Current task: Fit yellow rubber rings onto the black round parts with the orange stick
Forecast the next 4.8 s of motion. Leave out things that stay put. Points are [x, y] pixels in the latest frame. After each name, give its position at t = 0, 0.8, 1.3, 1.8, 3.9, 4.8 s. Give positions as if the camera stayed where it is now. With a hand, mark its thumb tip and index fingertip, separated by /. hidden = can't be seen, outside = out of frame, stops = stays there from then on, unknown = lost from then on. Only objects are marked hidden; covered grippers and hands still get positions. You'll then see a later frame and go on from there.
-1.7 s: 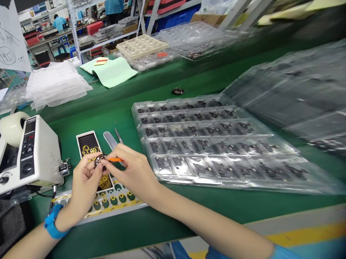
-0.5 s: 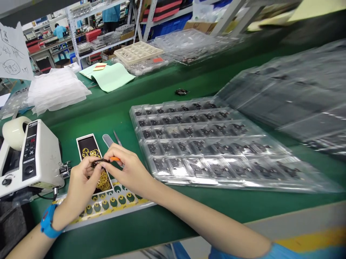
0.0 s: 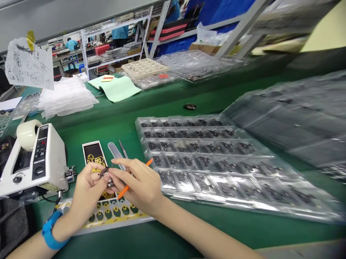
orange stick: [135, 178] [135, 184] [132, 182] [131, 183] [129, 179] [123, 174]
left hand: [115, 173]/[104, 172] [108, 181]/[112, 173] [108, 178]/[110, 171] [107, 179]/[111, 172] [26, 203]/[33, 212] [104, 181]/[99, 197]
right hand: [115, 172]/[110, 173] [115, 178]/[110, 177] [112, 176]/[108, 175] [113, 177]/[106, 176] [107, 179]/[111, 183] [113, 178]/[117, 186]

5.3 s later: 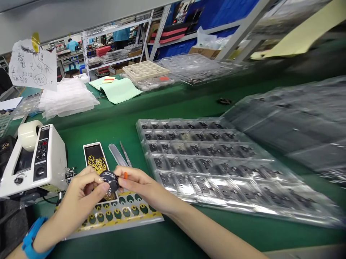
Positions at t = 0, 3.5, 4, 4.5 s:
orange stick: [125, 175] [103, 161] [84, 164] [82, 172]
right hand: [116, 179]/[119, 187] [91, 167]/[93, 163] [77, 175]/[79, 169] [78, 176]/[77, 176]

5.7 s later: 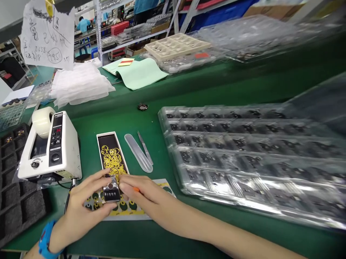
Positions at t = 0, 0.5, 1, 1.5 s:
orange stick: [136, 190] [137, 199] [137, 194] [136, 188]
right hand: [116, 180]/[131, 201] [116, 188]/[129, 199] [116, 184]/[136, 200] [115, 182]/[136, 202]

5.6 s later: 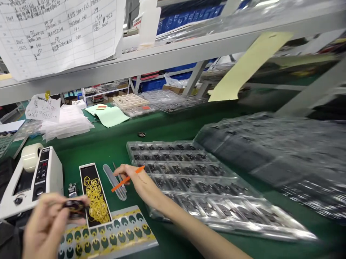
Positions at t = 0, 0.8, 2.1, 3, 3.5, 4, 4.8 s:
orange stick: [129, 178] [125, 201] [125, 211] [118, 202] [127, 194] [109, 199] [171, 137]
black round part: [75, 209] [93, 183] [97, 189] [100, 197] [89, 184] [78, 176] [82, 178]
yellow rubber ring: [76, 207] [92, 183] [96, 189] [100, 197] [107, 196] hidden hidden
left hand: [72, 202]/[71, 193] [90, 183]/[91, 177] [101, 188]/[98, 181] [105, 204]/[105, 186] [92, 191]/[91, 177] [86, 180]/[78, 168] [85, 179]/[80, 169]
right hand: [125, 163]/[116, 178] [117, 202]/[106, 203] [118, 204]/[107, 200] [108, 192]/[105, 195] [109, 195]/[113, 203] [108, 200]/[104, 203] [169, 144]/[174, 142]

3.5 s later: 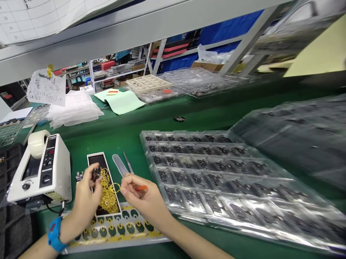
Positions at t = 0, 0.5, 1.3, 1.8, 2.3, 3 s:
orange stick: [139, 188] [118, 190] [197, 124] [189, 126] [119, 171] [132, 199]
black round part: [96, 174] [85, 166] [89, 168] [94, 172] [95, 174] [102, 182]
left hand: [100, 181]/[99, 166] [93, 171]/[85, 158] [92, 170]/[87, 158] [102, 178]/[99, 163] [104, 180]/[105, 183] [107, 183]/[104, 192]
right hand: [119, 187]/[123, 196] [116, 190]/[113, 193] [194, 133]/[200, 131] [186, 133]/[187, 134] [98, 178]/[109, 176] [115, 178]/[107, 181]

